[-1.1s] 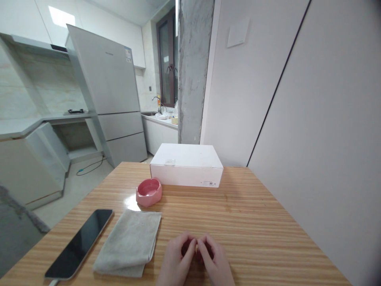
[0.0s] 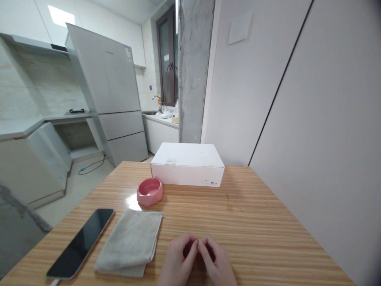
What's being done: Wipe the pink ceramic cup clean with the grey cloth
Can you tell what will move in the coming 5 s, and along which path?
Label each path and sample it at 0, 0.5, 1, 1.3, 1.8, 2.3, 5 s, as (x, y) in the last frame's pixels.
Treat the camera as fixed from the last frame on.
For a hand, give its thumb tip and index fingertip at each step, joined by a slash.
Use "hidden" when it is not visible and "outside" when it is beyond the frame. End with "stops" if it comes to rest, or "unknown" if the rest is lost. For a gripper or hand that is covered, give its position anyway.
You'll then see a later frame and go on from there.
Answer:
pink ceramic cup: (150, 191) (150, 191) (150, 191) (150, 191) (151, 190) hidden (197, 210)
grey cloth: (132, 241) (132, 241) (132, 241) (132, 241) (132, 241) (132, 241) (209, 193)
left hand: (199, 241)/(203, 250) (199, 242)/(203, 250) (199, 242)/(203, 250) (199, 242)/(203, 250) (159, 191)/(144, 175) unknown
right hand: (198, 241)/(197, 254) (198, 243)/(197, 254) (198, 243)/(196, 255) (197, 242)/(197, 254) (200, 241)/(200, 256) (200, 240)/(200, 256) (209, 212)/(208, 194)

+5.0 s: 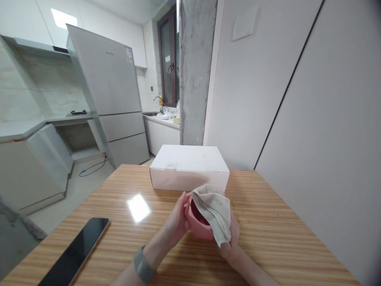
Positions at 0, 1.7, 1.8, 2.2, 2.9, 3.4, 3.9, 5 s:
pink ceramic cup: (199, 222) hidden (193, 216) (195, 214) (183, 236) (196, 215) (191, 234) (196, 210)
grey cloth: (215, 211) (208, 215) (208, 219) (209, 218) (198, 237) (211, 220) (208, 228) (213, 216)
right hand: (213, 226)/(212, 204) (203, 230)/(195, 221) (203, 233)/(196, 226) (203, 229)/(199, 224) (195, 254)/(188, 245) (205, 229)/(197, 221) (204, 244)/(194, 235) (204, 223)/(198, 221)

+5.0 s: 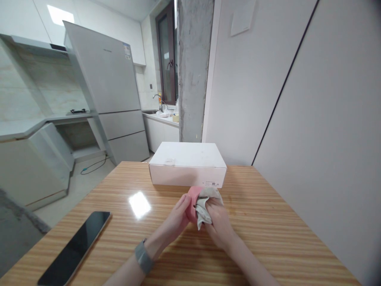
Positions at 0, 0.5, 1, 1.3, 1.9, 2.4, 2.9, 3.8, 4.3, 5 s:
pink ceramic cup: (193, 203) (181, 220) (183, 222) (184, 224) (193, 205) (180, 233) (192, 204) (192, 207) (183, 225) (197, 209)
grey cloth: (207, 204) (194, 221) (206, 207) (195, 224) (206, 208) (193, 231) (204, 207) (206, 211) (197, 231) (211, 210)
left hand: (192, 197)/(202, 196) (188, 192)/(196, 205) unknown
right hand: (201, 214)/(195, 213) (190, 239)/(183, 229) (200, 222)/(193, 214) (193, 241)/(187, 233) (199, 218)/(196, 214) (190, 248)/(186, 243) (199, 219)/(194, 213) (201, 225)/(194, 217) (195, 249)/(183, 235) (206, 223)/(199, 215)

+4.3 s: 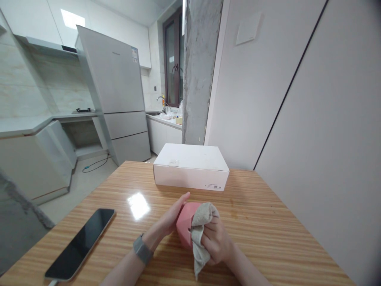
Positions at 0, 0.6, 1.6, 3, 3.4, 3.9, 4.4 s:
pink ceramic cup: (186, 225) (200, 211) hidden (188, 227) (199, 203) (186, 226) (193, 214)
grey cloth: (201, 232) (214, 212) (213, 217) (202, 228) (210, 211) (200, 232) (206, 220)
left hand: (190, 194)/(203, 213) (197, 201)/(208, 209) unknown
right hand: (199, 249)/(186, 235) (209, 225)/(203, 217) (207, 230)/(202, 224) (200, 244)/(189, 230) (205, 223)/(199, 215) (197, 244)/(188, 235) (201, 232)/(193, 222)

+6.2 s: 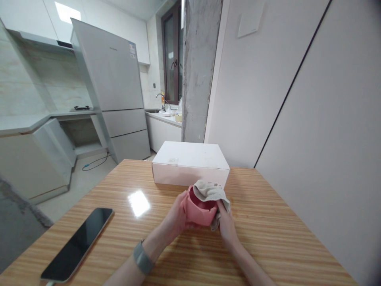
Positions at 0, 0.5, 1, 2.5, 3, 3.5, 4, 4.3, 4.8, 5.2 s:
pink ceramic cup: (201, 207) (199, 212) (196, 208) (200, 213) (202, 209) (202, 208) (201, 215) (201, 209) (203, 216) (201, 207)
left hand: (189, 191)/(203, 197) (187, 192)/(202, 205) (187, 193)/(199, 200) (188, 193)/(200, 204) (193, 197)/(201, 202) (192, 198)/(197, 200) (192, 195)/(206, 207) (191, 196)/(203, 200) (191, 196)/(204, 206) (194, 197)/(199, 195)
right hand: (216, 196)/(210, 193) (215, 196)/(209, 195) (209, 205)/(207, 196) (220, 193)/(212, 192) unknown

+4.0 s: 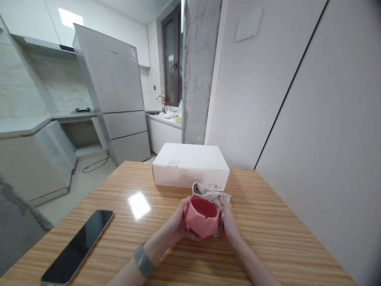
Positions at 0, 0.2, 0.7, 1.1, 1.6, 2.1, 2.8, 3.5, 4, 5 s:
pink ceramic cup: (202, 217) (202, 211) (203, 218) (201, 209) (203, 221) (205, 220) (207, 219) (201, 210) (196, 217) (200, 213)
left hand: (192, 198)/(206, 209) (191, 198)/(203, 202) (192, 198)/(205, 208) (194, 199)/(200, 197) (193, 197)/(206, 205) unknown
right hand: (218, 195)/(209, 197) (221, 194)/(212, 193) (220, 195)/(210, 194) (220, 197)/(210, 193) (221, 196)/(212, 193) (222, 202)/(214, 196) (219, 193)/(212, 193) (216, 202)/(212, 196) (211, 203)/(208, 202) (216, 196)/(208, 193)

